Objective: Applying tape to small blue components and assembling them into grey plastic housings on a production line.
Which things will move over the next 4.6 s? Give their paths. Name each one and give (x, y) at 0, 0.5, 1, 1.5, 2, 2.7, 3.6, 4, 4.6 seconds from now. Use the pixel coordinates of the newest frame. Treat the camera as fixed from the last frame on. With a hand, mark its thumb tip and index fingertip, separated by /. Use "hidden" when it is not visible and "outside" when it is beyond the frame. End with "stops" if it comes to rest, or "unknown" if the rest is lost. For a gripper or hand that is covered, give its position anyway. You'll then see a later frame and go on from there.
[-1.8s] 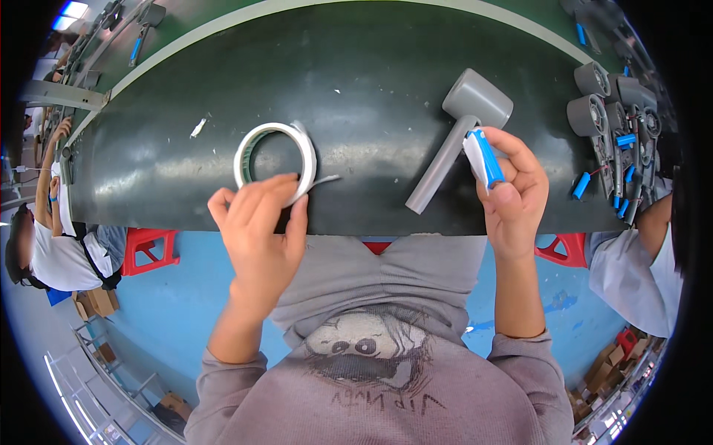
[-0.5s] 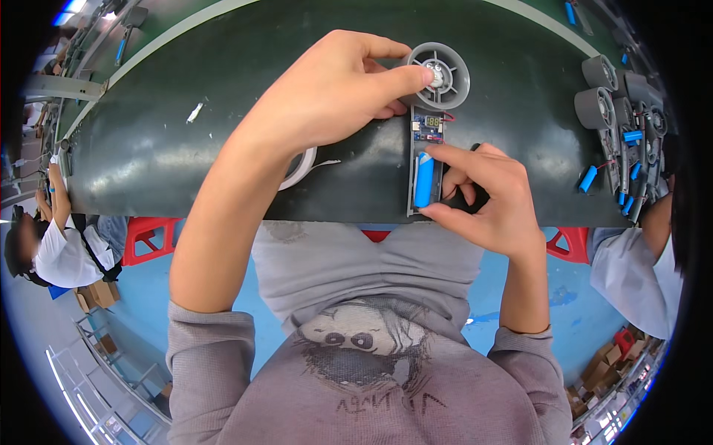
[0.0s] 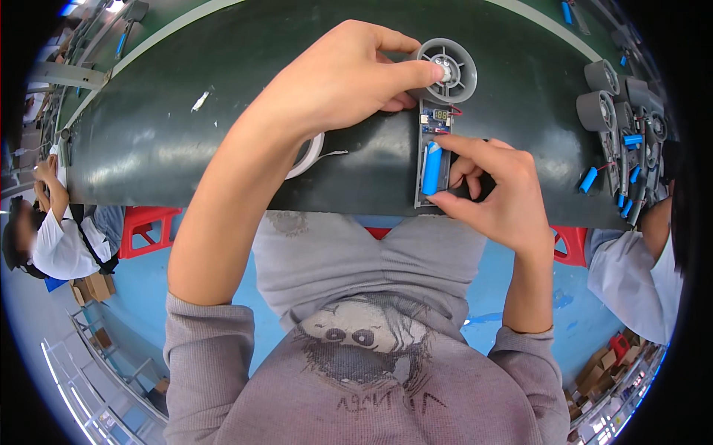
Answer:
white tape roll: (303, 156) (303, 156) (283, 139) (320, 165) (316, 168) (284, 129) (292, 122) stops
grey fan housing: (439, 113) (424, 63) outside outside stops
blue battery: (431, 169) (417, 129) outside outside stops
grey fan housing: (577, 14) (577, 14) (577, 14) (577, 14) (577, 14) (577, 14) outside (469, 61) (446, 78)
blue battery: (566, 12) (566, 12) (566, 12) (566, 12) (566, 12) (566, 12) (452, 6) (468, 131) (456, 126)
left hand: (435, 68)/(419, 69) (403, 6)/(389, 16) (295, 190)/(286, 169) (264, 220)/(270, 203) (226, 200)/(265, 182) (303, 176)/(296, 163) (374, 147)/(365, 99) (456, 136)/(445, 145) (444, 131)/(420, 104)
right hand: (447, 199)/(439, 145) (423, 122)/(412, 113) outside (401, 92)/(375, 66) (397, 147)/(374, 104) (358, 177)/(361, 170) (506, 27)/(509, 9) (495, 124)/(498, 102) (450, 176)/(458, 162)

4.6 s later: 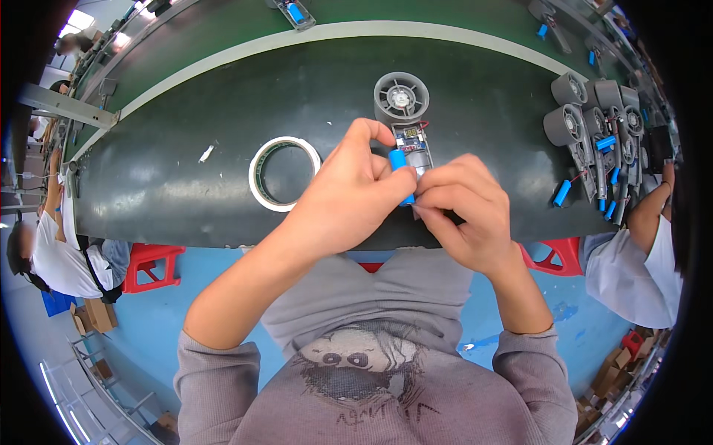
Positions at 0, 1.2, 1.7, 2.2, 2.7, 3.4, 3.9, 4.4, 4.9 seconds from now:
white tape roll: (284, 174) (338, 190) (353, 197) (355, 224) (334, 172) (334, 172) (334, 172) (281, 186) (292, 163)
grey fan housing: (407, 125) (407, 125) (407, 125) (407, 125) (407, 125) (428, 150) (402, 89) outside outside
blue battery: (401, 177) (383, 182) (389, 185) (401, 173) (411, 163) (413, 191) (402, 131) outside outside
left hand: (409, 174)/(390, 151) (344, 243)/(342, 225) (356, 249)/(358, 232) (373, 271)/(377, 251) (381, 162)/(358, 119) (440, 141)/(433, 90) (387, 102)/(364, 40) (312, 223)/(304, 218) (321, 205)/(314, 192)
right hand: (420, 212)/(423, 199) (414, 223)/(404, 160) (416, 232)/(406, 171) (419, 215)/(430, 158) (444, 205)/(432, 152) (449, 226)/(438, 181) (408, 124)/(402, 105) outside (360, 239)/(371, 231)

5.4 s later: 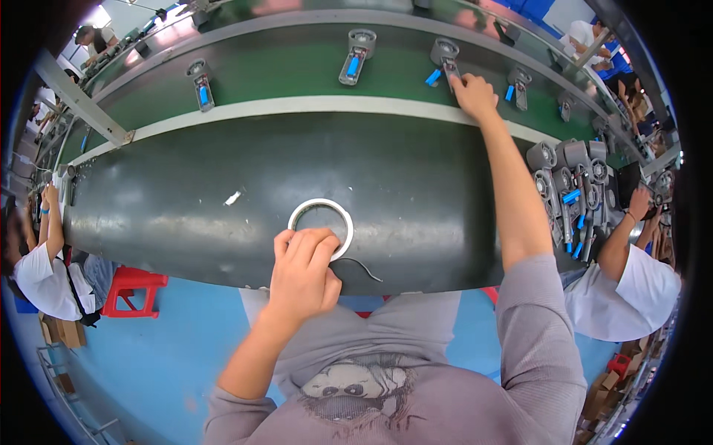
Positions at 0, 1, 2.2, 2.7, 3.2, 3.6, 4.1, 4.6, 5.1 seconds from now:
white tape roll: (321, 229) (313, 231) (313, 231) (333, 237) (356, 248) (360, 247) (365, 300) (320, 242) (320, 242)
grey fan housing: (449, 62) (432, 185) (418, 196) (418, 196) (418, 196) (418, 196) (418, 196) (418, 196) (439, 213)
blue battery: (433, 77) (426, 238) (407, 239) (405, 242) (402, 247) (405, 249) (432, 222) (428, 249) (433, 252)
left hand: (326, 270)/(336, 244) (423, 232)/(416, 234) (417, 237)/(393, 218) (330, 276)/(331, 265) (363, 288)/(365, 278) (363, 289)/(369, 278) (377, 330)/(382, 317) (433, 193)/(428, 155) (442, 210)/(441, 172)
right hand: (454, 82)/(464, 80) (436, 221)/(440, 220) (408, 265)/(404, 221) (407, 270)/(403, 220) (401, 274)/(400, 226) (406, 276)/(406, 230) (422, 251)/(437, 204) (438, 270)/(430, 223) (444, 270)/(435, 239)

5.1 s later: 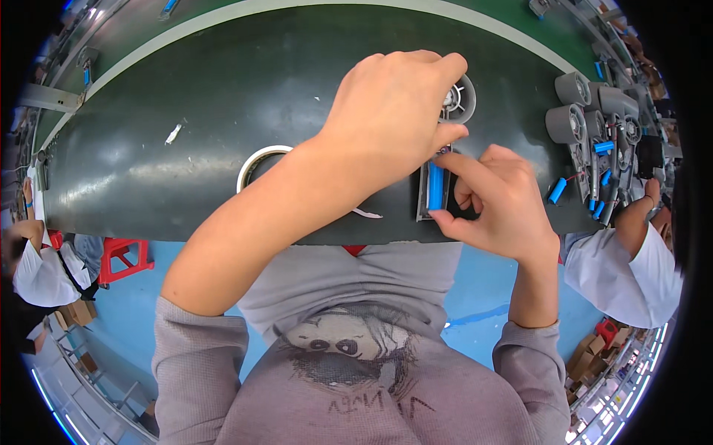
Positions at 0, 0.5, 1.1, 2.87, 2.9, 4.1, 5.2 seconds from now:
white tape roll: (270, 172) (270, 172) (270, 172) (323, 167) (322, 170) (321, 150) (317, 155)
grey fan housing: (446, 133) (442, 136) outside outside stops
blue battery: (436, 185) (432, 183) outside outside stops
grey fan housing: outside outside outside outside outside (498, 68) (489, 71)
blue battery: outside outside outside outside outside outside (468, 113)
left hand: (449, 129)/(448, 78) (449, 126)/(446, 77) outside (320, 215)/(326, 205) (321, 215)/(327, 205) (334, 192)/(332, 181) (412, 161)/(415, 130)
right hand: (449, 210)/(438, 168) (442, 185)/(450, 156) (449, 175)/(452, 156) outside outside (406, 206)/(416, 185) (490, 111)/(494, 78)

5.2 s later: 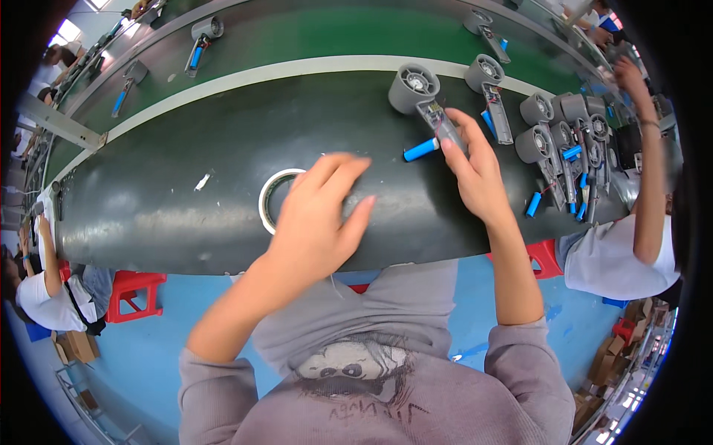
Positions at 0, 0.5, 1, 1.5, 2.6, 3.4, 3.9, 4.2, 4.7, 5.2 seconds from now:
white tape roll: (285, 200) (285, 200) (288, 208) (273, 207) (271, 209) (277, 196) (310, 214) (332, 216) (337, 213) (330, 242)
grey fan housing: (429, 108) (449, 118) (483, 117) stops
blue battery: (420, 150) (433, 164) (468, 147) stops
grey fan housing: (486, 32) (486, 32) (486, 32) (453, 20) (407, 149) stops
blue battery: (504, 46) (504, 46) (504, 46) hidden (413, 165) (398, 194) (385, 198) (390, 198) (388, 199) (415, 178)
left hand: (365, 201)/(364, 173) (439, 180)/(434, 162) (284, 252)/(279, 222) (274, 246)/(264, 228) (370, 181)/(377, 196) (315, 206)/(311, 194) (324, 255)/(314, 251) (344, 258)/(339, 251) (354, 257)/(349, 249) (359, 266)/(356, 268)
right hand: (440, 145)/(443, 113) (458, 158)/(469, 128) (511, 130)/(520, 122) (449, 40)/(463, 25) (374, 201)/(368, 185) (399, 224)/(393, 169) (389, 236)/(377, 180) (391, 237)/(380, 181) (395, 234)/(380, 187) (419, 208)/(413, 159)

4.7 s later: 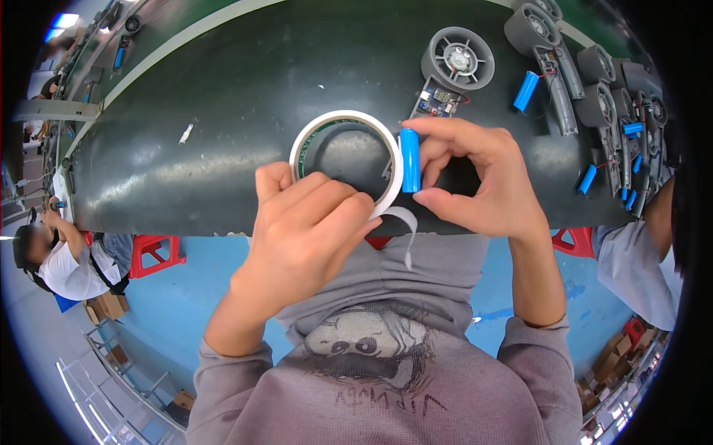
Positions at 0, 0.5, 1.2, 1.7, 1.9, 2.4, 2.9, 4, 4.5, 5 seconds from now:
white tape roll: (346, 165) (336, 202) (328, 204) (328, 204) (328, 204) (328, 204) (323, 174) (311, 167) (291, 168) (285, 167)
grey fan housing: (545, 59) (545, 59) (545, 59) (545, 59) (545, 59) (545, 59) (545, 59) (545, 59) (549, 63) (508, 88)
blue battery: (526, 90) (526, 90) (526, 90) (526, 90) (526, 90) (526, 90) (526, 90) (526, 90) (526, 90) (482, 139)
grey fan housing: (444, 92) (444, 92) (472, 107) (474, 109) (467, 109) (461, 105) outside hidden outside outside
blue battery: (410, 160) (460, 130) (467, 167) (463, 157) (461, 157) (454, 156) outside hidden outside outside
left hand: (368, 222)/(360, 214) (374, 234)/(368, 239) (488, 89)/(469, 44) (490, 84)/(465, 55) (488, 80)/(462, 53) (465, 83)/(452, 29) (357, 218)/(348, 201) (340, 210)/(329, 207) (310, 199)/(293, 184) (495, 131)/(488, 112)
right hand: (424, 195)/(406, 131) (458, 166)/(453, 97) (485, 201)/(478, 144) (486, 190)/(475, 136) (487, 192)/(480, 139) (461, 156)/(470, 110) outside (395, 203)/(398, 196) (565, 124)/(573, 100) (507, 151)/(513, 145)

